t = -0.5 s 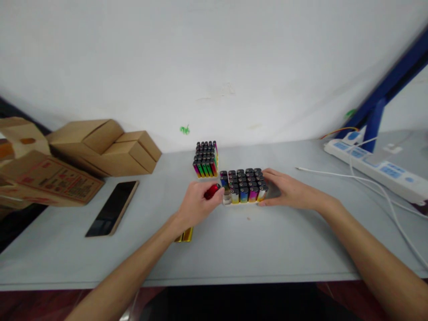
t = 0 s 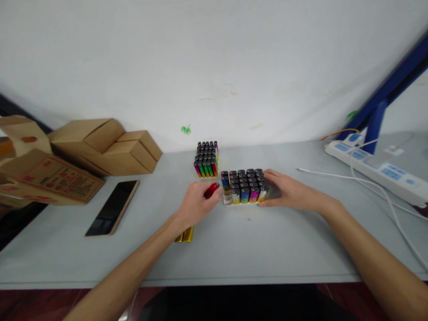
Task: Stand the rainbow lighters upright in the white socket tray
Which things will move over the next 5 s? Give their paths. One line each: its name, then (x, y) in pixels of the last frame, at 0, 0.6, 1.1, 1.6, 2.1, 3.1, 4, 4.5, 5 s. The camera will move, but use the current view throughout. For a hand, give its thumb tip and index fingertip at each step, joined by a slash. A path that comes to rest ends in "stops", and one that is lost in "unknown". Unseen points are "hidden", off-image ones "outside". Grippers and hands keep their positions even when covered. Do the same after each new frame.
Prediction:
red lighter: (211, 191) (214, 174) (225, 186) stops
gold lighter: (188, 235) (188, 235) (188, 235) (188, 235) (188, 235) (199, 197) (202, 179) (201, 187) (200, 183)
left hand: (220, 188)/(208, 200) (213, 178)/(214, 174) (223, 189)/(221, 182) (226, 190)/(225, 184) (221, 189)/(217, 186) (199, 201)/(196, 204) (212, 176)/(207, 188) (210, 184)/(199, 197) (212, 179)/(206, 190)

